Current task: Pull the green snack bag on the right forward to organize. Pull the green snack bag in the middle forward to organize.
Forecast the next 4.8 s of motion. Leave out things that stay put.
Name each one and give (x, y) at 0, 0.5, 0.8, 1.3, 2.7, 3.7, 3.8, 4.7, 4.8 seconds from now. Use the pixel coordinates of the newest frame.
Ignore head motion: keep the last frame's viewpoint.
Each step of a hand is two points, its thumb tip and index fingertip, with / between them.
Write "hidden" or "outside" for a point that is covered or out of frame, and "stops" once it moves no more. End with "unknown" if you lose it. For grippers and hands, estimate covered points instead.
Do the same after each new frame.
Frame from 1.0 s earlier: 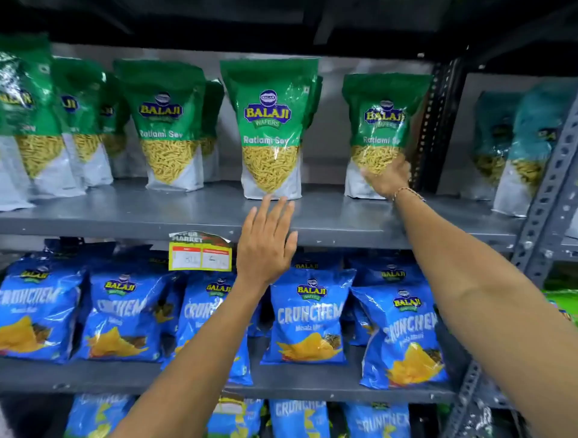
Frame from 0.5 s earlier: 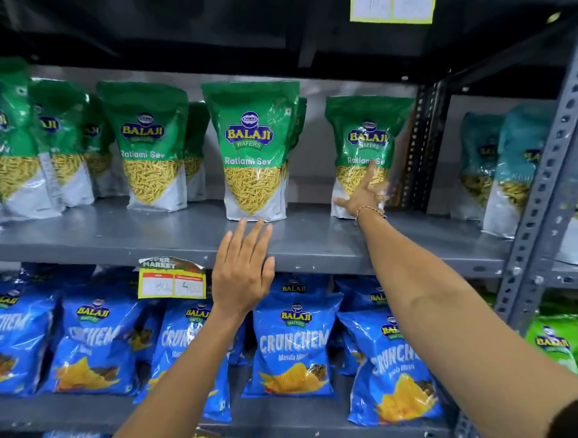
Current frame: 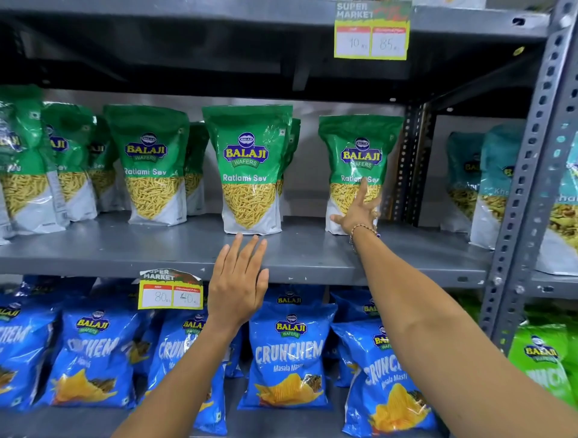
green Balaji Ratlami Sev bag: (358, 173) (367, 177) (372, 173) (383, 175) stops
green Balaji Ratlami Sev bag: (248, 169) (248, 169) (248, 169) (248, 169) (241, 167) (252, 166) (251, 167) (235, 167) (235, 167)
left hand: (262, 260)/(258, 236) (266, 268)/(261, 245) (262, 260)/(257, 237) (263, 263)/(256, 239) (141, 259)/(136, 236) (111, 259)/(113, 233) (112, 260)/(114, 233) (109, 262)/(116, 238) (109, 261)/(116, 239)
right hand: (336, 219)/(364, 178) (342, 228)/(379, 184) (344, 226)/(383, 181) (351, 235)/(396, 182) (249, 207)/(270, 182) (225, 213)/(262, 176) (225, 214)/(262, 176) (204, 228)/(245, 180) (201, 229)/(244, 180)

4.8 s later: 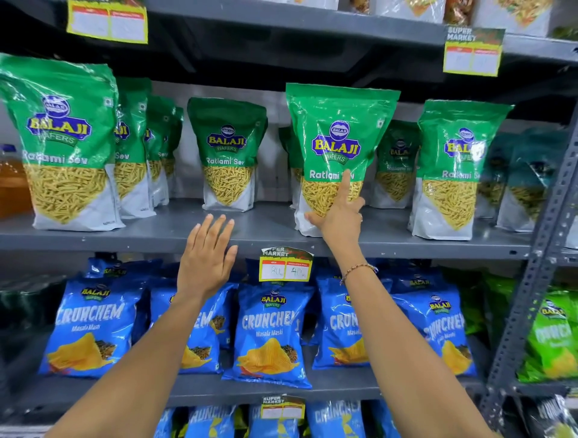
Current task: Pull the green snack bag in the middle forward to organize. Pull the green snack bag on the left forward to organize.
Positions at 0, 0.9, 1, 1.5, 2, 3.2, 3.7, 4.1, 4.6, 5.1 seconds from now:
green Balaji Ratlami Sev bag: (228, 154) (228, 154) (228, 154) (228, 154) (228, 154) (228, 153) (226, 152) (222, 152) (216, 152) (212, 151)
left hand: (234, 241)/(227, 222) (233, 243)/(227, 224) (233, 243)/(227, 224) (234, 241)/(227, 223) (174, 232)/(166, 213) (144, 235)/(145, 216) (144, 236)/(145, 215) (144, 237)/(145, 215) (144, 237)/(146, 217) (144, 240)/(146, 222)
right hand: (309, 213)/(349, 171) (308, 210)/(339, 170) (310, 209)/(339, 171) (309, 209)/(334, 172) (258, 201)/(255, 187) (209, 196)/(230, 155) (204, 200)/(228, 156) (199, 206)/(224, 158) (191, 209)/(218, 158) (188, 213)/(214, 158)

